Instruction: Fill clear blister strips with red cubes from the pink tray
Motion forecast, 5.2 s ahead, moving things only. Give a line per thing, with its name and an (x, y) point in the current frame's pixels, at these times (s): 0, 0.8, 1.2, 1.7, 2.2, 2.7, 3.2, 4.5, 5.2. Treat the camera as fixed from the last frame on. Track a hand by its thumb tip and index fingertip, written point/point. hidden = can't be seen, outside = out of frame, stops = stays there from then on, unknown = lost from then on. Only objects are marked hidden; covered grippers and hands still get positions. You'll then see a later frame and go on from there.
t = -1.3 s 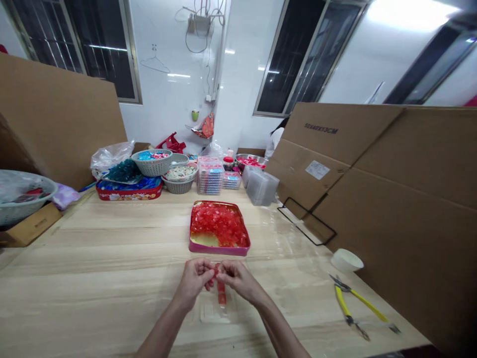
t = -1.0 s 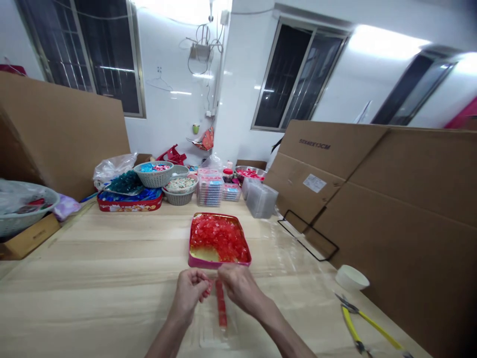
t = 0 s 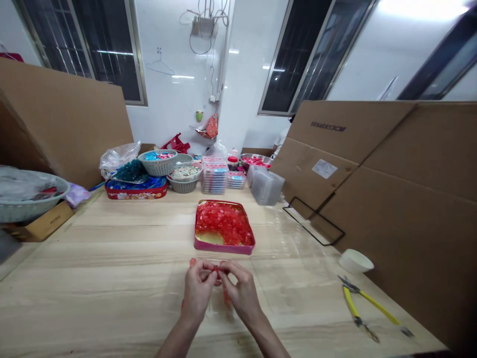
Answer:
clear blister strip: (188, 282) (188, 282) (188, 282) (188, 282) (188, 282) (148, 280) (127, 277) stops
clear blister strip: (225, 292) (225, 292) (225, 292) (225, 292) (228, 286) (181, 282) (163, 276) stops
clear blister strip: hidden hidden hidden hidden (268, 294) (237, 296) (218, 289) (212, 295) (212, 295)
red cube: (217, 268) (227, 277) (229, 302) (231, 308) (206, 304) (182, 301) (157, 297) stops
left hand: (219, 270)/(214, 270) (230, 280)/(223, 276) (226, 304)/(228, 299) (227, 305)/(232, 312) (233, 314)/(236, 286) (182, 306)/(189, 281) (219, 318)/(221, 283) (216, 281)/(220, 286) (216, 296)/(220, 297)
right hand: (219, 270)/(215, 271) (228, 280)/(232, 281) (232, 301)/(233, 302) (238, 303)/(233, 307) (261, 287)/(254, 281) (246, 296)/(236, 289) (237, 236)/(228, 232) (214, 277)/(213, 279) (218, 270)/(213, 277)

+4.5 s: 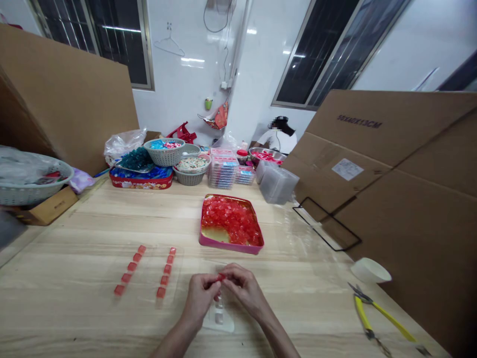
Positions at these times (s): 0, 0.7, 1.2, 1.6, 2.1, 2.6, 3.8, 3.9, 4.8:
red cube: hidden hidden hidden (228, 261) (227, 284) (243, 279) (226, 279) (223, 279) (222, 276)
left hand: (223, 282)/(226, 287) (221, 296)/(225, 297) (219, 296)/(224, 296) (224, 277)/(221, 263) (226, 286)/(224, 284) (222, 303)/(221, 301) (220, 306)/(220, 302) (219, 304)/(216, 303) (216, 303)/(218, 300)
right hand: (221, 279)/(220, 280) (224, 270)/(218, 276) (239, 237)/(233, 234) (231, 258)/(231, 255) (228, 286)/(229, 279) (243, 276)/(245, 277) (228, 280)/(227, 277) (224, 278)/(220, 279) (221, 303)/(225, 299)

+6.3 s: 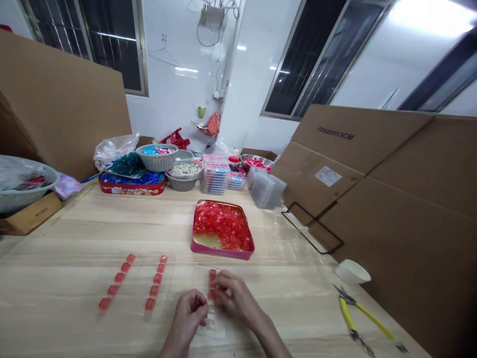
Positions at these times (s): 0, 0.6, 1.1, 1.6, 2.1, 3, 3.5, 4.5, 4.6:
red cube: hidden (235, 237) (213, 292) (216, 303) (214, 307) stops
red cube: hidden hidden hidden hidden hidden hidden (213, 280) (212, 310) (214, 310)
left hand: (207, 306)/(206, 306) (214, 294)/(208, 298) (216, 287)/(218, 285) (215, 300)/(211, 298) (208, 308)/(214, 308) (209, 309)/(215, 305) (216, 284)/(213, 270) (216, 311)/(215, 311) (216, 315)/(215, 311)
right hand: (219, 286)/(215, 292) (232, 241)/(230, 239) (214, 291)/(216, 287) (215, 298)/(220, 300) (220, 305)/(217, 310) (224, 242)/(222, 239) (213, 284)/(212, 280) (214, 303)/(212, 303) (216, 303)/(213, 299)

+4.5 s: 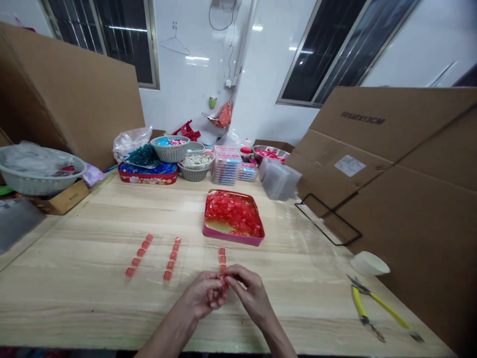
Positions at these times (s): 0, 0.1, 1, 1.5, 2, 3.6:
red cube: (224, 282) (226, 282) (225, 277) (224, 281) (239, 269) (225, 288)
left hand: (227, 283)/(226, 284) (228, 286)/(226, 284) (228, 282)/(227, 279) (225, 283)/(225, 291) (218, 291)/(214, 296) (202, 282)/(204, 288)
right hand: (226, 277)/(223, 277) (227, 277)/(225, 274) (228, 272)/(228, 274) (228, 276)/(227, 279) (244, 268)/(242, 266) (270, 162)/(270, 162)

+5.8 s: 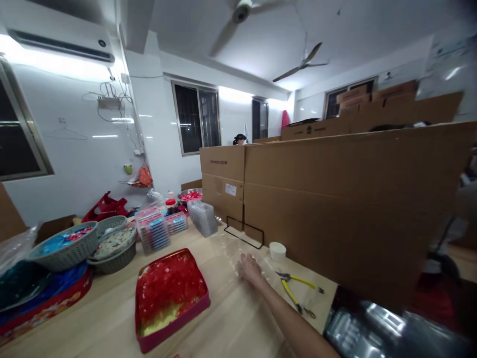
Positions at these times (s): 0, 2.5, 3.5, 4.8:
right hand: (244, 270)/(241, 258) outside/(189, 342) (223, 353)/(223, 341) (187, 310)/(180, 313)

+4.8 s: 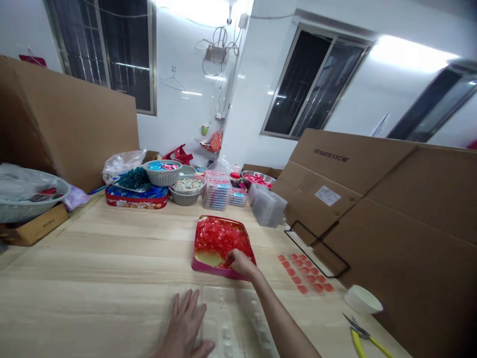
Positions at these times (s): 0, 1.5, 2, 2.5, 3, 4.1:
red cube: (226, 265) hidden (191, 288) stops
red cube: hidden hidden hidden hidden (205, 287) (192, 295)
left hand: (207, 341)/(207, 308) (197, 338)/(200, 337) (195, 340)/(199, 337) (193, 341)/(198, 335) (193, 305)/(195, 311) (189, 327)/(189, 330)
right hand: (233, 267)/(226, 264) (195, 288)/(193, 298) (222, 264)/(221, 262) (215, 264)/(216, 263) (206, 289)/(207, 283) (194, 291)/(192, 293)

